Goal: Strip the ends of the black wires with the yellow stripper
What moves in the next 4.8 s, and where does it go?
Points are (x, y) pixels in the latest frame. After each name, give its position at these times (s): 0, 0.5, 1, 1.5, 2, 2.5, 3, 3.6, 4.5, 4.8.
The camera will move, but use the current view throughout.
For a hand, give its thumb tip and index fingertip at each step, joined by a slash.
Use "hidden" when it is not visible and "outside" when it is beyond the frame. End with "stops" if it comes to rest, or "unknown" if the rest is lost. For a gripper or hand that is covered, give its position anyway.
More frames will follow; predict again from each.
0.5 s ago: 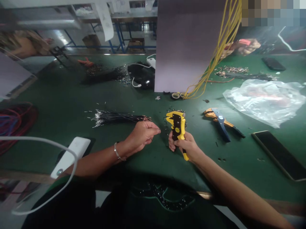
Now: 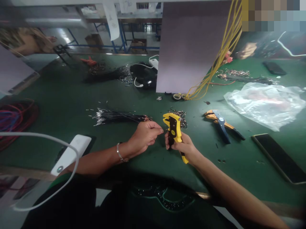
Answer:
yellow wire stripper: (175, 132) (172, 134) (169, 138) (170, 144) (169, 144) (169, 142) (170, 137) (169, 135) (178, 131) (178, 131)
thin black wire: (164, 130) (163, 132) hidden hidden hidden hidden (165, 137) (165, 136) (165, 130) (164, 127)
left hand: (164, 130)/(161, 132) (165, 133)/(162, 136) (168, 141)/(166, 141) (171, 148)/(168, 144) (172, 149)/(170, 145) (170, 148)/(169, 146) (169, 140)/(169, 141) (167, 138)/(165, 139) (165, 132)/(164, 133) (163, 132)/(164, 130)
right hand: (172, 148)/(168, 137) (170, 149)/(166, 141) (172, 150)/(169, 141) (172, 149)/(170, 142) (173, 150)/(171, 143) (172, 149)/(171, 144) (171, 148)/(171, 146) (168, 150)/(167, 146) (176, 146)/(172, 137) (176, 145)/(170, 134)

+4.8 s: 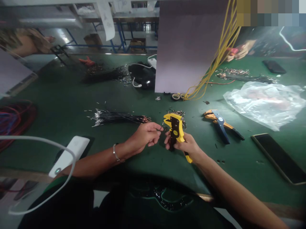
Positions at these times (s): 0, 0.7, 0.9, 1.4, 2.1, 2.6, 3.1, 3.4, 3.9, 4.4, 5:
yellow wire stripper: (176, 132) (175, 132) (176, 131) (175, 129) (174, 131) (171, 134) (167, 141) (167, 141) stops
thin black wire: (162, 128) (155, 121) (154, 121) (158, 127) (161, 130) (161, 134) hidden hidden hidden hidden hidden
left hand: (162, 133)/(162, 131) (156, 123)/(155, 125) (154, 122)/(154, 124) (156, 130)/(158, 128) (159, 133)/(162, 132) (161, 137)/(164, 136) (163, 140)/(163, 139) stops
right hand: (174, 147)/(168, 135) (170, 146)/(166, 134) (170, 144)/(167, 134) (171, 147)/(167, 132) (172, 147)/(169, 142) (173, 149)/(167, 141) (174, 150)/(170, 132) (173, 150)/(170, 135) (172, 150)/(169, 141) (172, 151)/(169, 144) (172, 149)/(170, 141)

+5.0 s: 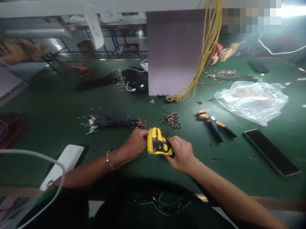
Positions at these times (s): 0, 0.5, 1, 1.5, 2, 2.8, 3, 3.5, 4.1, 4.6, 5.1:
yellow wire stripper: (162, 146) (161, 147) (162, 148) (163, 145) (172, 131) (177, 130) (179, 131) (190, 124) (188, 125) (181, 128) (171, 134)
thin black wire: hidden hidden hidden hidden (159, 133) (161, 145) (161, 145) (152, 131) (159, 126) (156, 131) (146, 122)
left hand: (158, 142)/(157, 144) (159, 144)/(156, 145) (157, 144)/(156, 146) (156, 144)/(155, 144) (156, 136)/(159, 135) (167, 150)/(165, 146) (168, 151)/(166, 146) (158, 133)/(156, 132) (155, 131)/(158, 129) (154, 132)/(154, 138) (144, 123)/(146, 128)
right hand: (168, 151)/(165, 143) (167, 151)/(165, 142) (167, 152)/(165, 147) (168, 152)/(166, 147) (167, 143)/(169, 141) (168, 146)/(168, 141) (169, 146)/(169, 141) (177, 138)/(179, 133) (174, 138)/(177, 134) (172, 144)/(171, 136) (168, 153)/(163, 141)

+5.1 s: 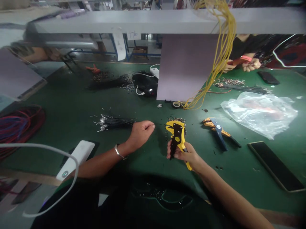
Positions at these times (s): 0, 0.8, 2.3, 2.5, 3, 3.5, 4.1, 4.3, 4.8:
yellow wire stripper: (178, 139) (179, 141) (178, 144) (178, 144) (178, 145) (176, 143) (188, 136) (179, 138) (175, 142)
thin black wire: (155, 125) (159, 127) (159, 133) (159, 133) (159, 133) (157, 131) (154, 124) (155, 127) (157, 130)
left hand: (153, 126)/(155, 131) (157, 128)/(159, 129) (157, 133)/(159, 135) (158, 134)/(159, 135) (156, 133)/(159, 135) (156, 131)/(156, 132) (152, 125)/(152, 126) (153, 128)/(154, 129) (156, 130)/(156, 132)
right hand: (174, 157)/(170, 145) (180, 162)/(169, 148) (177, 163)/(169, 153) (177, 163)/(170, 155) (174, 162)/(172, 156) (175, 163)/(173, 155) (186, 155)/(183, 146) (179, 160)/(173, 149) (177, 165)/(168, 152)

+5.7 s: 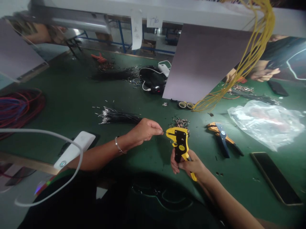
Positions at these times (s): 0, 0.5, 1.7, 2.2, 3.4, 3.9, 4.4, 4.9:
yellow wire stripper: (182, 147) (181, 148) (195, 140) (191, 137) (170, 150) (170, 150) (170, 150) (179, 141)
thin black wire: (164, 132) (163, 133) (162, 128) (163, 130) (167, 137) (161, 127) (159, 124) (158, 121)
left hand: (162, 132)/(162, 133) (162, 133)/(163, 134) (159, 128)/(159, 129) (160, 131)/(161, 136) (164, 136)/(163, 140) (159, 128)/(160, 132) (157, 125)/(157, 130) (155, 122)/(156, 126)
right hand: (178, 168)/(174, 159) (176, 165)/(176, 158) (185, 156)/(185, 150) (181, 150)/(181, 142) (172, 143)/(169, 148) (181, 139)/(179, 131) (175, 159)/(174, 148) (185, 159)/(176, 145)

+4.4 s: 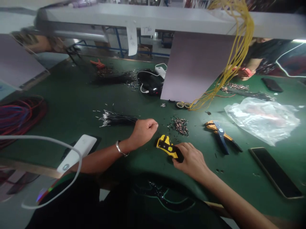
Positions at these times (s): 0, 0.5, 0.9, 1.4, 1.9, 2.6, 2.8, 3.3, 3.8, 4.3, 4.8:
yellow wire stripper: (170, 149) (177, 138) (171, 135) (169, 134) (172, 135) (172, 136) (172, 137) (174, 136) (175, 136) (174, 138) (173, 139)
left hand: (156, 125)/(156, 130) (154, 123)/(155, 127) (155, 124)/(154, 129) (158, 128)/(159, 134) (159, 128)/(161, 133) (158, 126)/(162, 127) (159, 127)/(161, 127) (158, 126)/(159, 127) (160, 126)/(159, 128) stops
right hand: (176, 158)/(174, 148) (184, 156)/(175, 144) (176, 156)/(168, 139) (173, 154)/(166, 139) (173, 153)/(167, 139) (176, 153)/(167, 139) (176, 154)/(166, 140) (175, 155)/(167, 141) (178, 155)/(167, 140) (177, 157)/(166, 143) (172, 155)/(166, 144)

